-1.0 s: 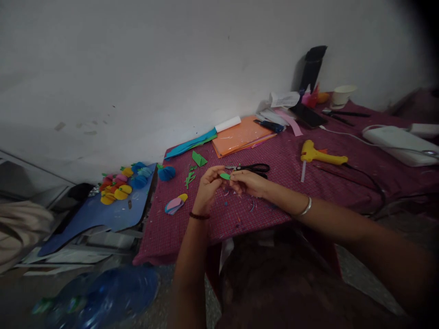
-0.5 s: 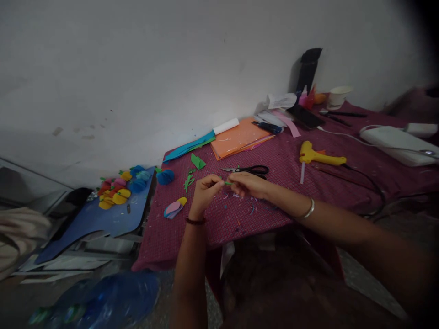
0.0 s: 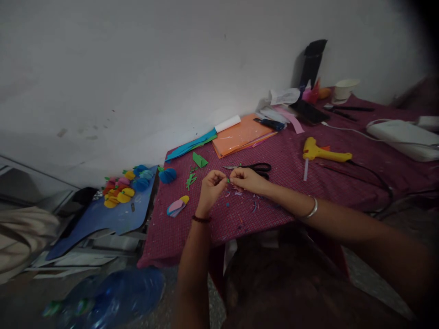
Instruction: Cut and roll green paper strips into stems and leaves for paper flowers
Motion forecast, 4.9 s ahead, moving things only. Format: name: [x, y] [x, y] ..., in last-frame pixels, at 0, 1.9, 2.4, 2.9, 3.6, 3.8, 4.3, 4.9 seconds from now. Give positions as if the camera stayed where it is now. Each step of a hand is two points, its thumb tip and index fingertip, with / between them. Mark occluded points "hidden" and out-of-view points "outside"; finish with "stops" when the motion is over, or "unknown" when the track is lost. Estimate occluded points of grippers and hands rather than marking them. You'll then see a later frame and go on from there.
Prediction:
black-handled scissors: [250, 167] [241, 164] [227, 182] stops
small green paper leaf: [228, 180] [211, 174] [205, 174] stops
left hand: [228, 179]/[225, 179] [210, 172]/[210, 177] [204, 171]/[203, 176] [207, 174]/[206, 178] stops
right hand: [229, 182]/[233, 183] [244, 177]/[234, 161] [229, 187]/[222, 183] [227, 190]/[220, 181] stops

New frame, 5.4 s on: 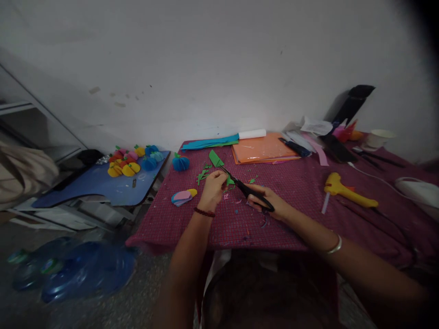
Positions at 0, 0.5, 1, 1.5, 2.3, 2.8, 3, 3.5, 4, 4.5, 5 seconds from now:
black-handled scissors: [246, 190] [247, 190] [259, 187] [270, 181] [276, 184] stops
small green paper leaf: [227, 175] [227, 175] [229, 176] [235, 177] [242, 179] [243, 181] [242, 179] [235, 176] [241, 180] [242, 178] [207, 165]
left hand: [228, 177]/[225, 180] [228, 177]/[224, 181] [230, 174]/[226, 177] [235, 177]/[230, 176] [241, 180]/[237, 180] [245, 179]/[241, 182] [232, 168]/[237, 180] [235, 173]/[230, 179] [233, 169]/[236, 177] [245, 181]/[240, 182] [209, 167]/[204, 167]
right hand: [247, 197]/[240, 187] [247, 196]/[240, 187] [252, 192]/[245, 180] [272, 182]/[267, 181] [247, 179]/[247, 186] [245, 182]/[248, 187] [245, 181]/[248, 186] [246, 182]/[249, 185] [242, 185]/[247, 188] [243, 185]/[245, 190] [262, 177]/[261, 177]

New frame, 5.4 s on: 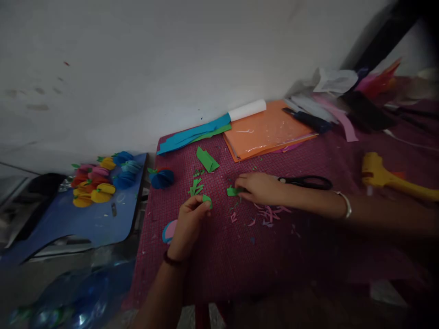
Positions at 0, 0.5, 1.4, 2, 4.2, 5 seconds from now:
small green paper leaf: [206, 199] [214, 202] [224, 164] [247, 142] stops
small green paper rectangle: [233, 192] [240, 168] [250, 136] stops
dark red pencil: hidden hidden hidden hidden [434, 152] [270, 121]
left hand: [211, 202]/[207, 203] [217, 204]/[213, 207] [229, 167]/[225, 170] [245, 142]/[244, 141] [248, 155]/[249, 148] [250, 157]/[252, 147]
right hand: [241, 193]/[240, 191] [236, 194]/[235, 193] [250, 135]/[252, 138] [256, 134]/[250, 132] [410, 179]/[429, 182] [257, 131]/[253, 135]

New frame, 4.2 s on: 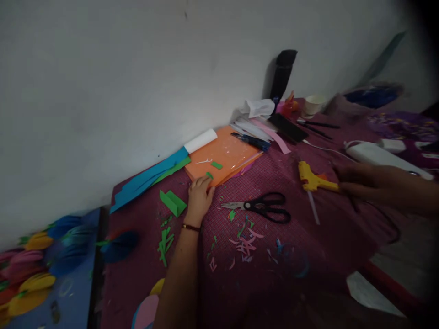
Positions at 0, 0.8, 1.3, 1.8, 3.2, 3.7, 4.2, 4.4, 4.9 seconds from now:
dark red pencil: [334, 169] [223, 160] stops
right hand: [330, 188]/[341, 186] [214, 165]/[212, 168] [215, 166]/[213, 169] [215, 167]/[214, 169] [217, 164]/[217, 167] [217, 165]/[216, 168] [217, 167]/[217, 170] [218, 164]/[218, 167] [218, 168]/[219, 169]

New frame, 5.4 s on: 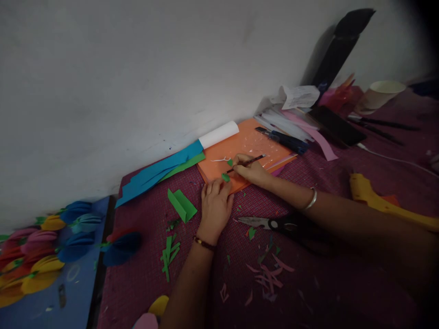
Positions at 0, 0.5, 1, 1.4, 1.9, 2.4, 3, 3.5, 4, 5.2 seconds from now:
left hand: [231, 195]/[232, 183] [232, 195]/[233, 184] [232, 196]/[233, 184] [232, 196]/[233, 184] [231, 195]/[233, 183] [231, 195]/[232, 183] [232, 195]/[233, 183] [231, 195]/[232, 184] [232, 196]/[232, 184] [221, 187]/[222, 177]

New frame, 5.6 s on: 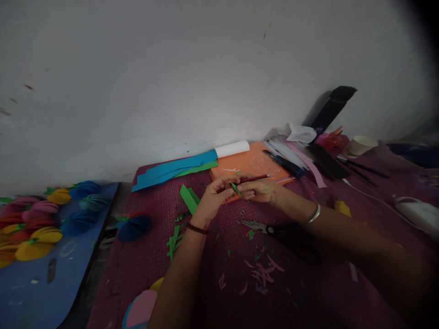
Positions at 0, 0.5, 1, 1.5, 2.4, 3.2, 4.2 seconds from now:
left hand: [236, 191]/[237, 181] [235, 190]/[232, 191] [232, 191]/[234, 184] [234, 192]/[235, 187] [231, 194]/[232, 196] [234, 198]/[234, 195] [239, 201]/[236, 193]
right hand: [237, 190]/[237, 185] [237, 189]/[240, 185] [236, 181]/[239, 177] [236, 186]/[240, 182] [240, 171]/[238, 175] [240, 178]/[242, 178] [239, 178]/[241, 181]

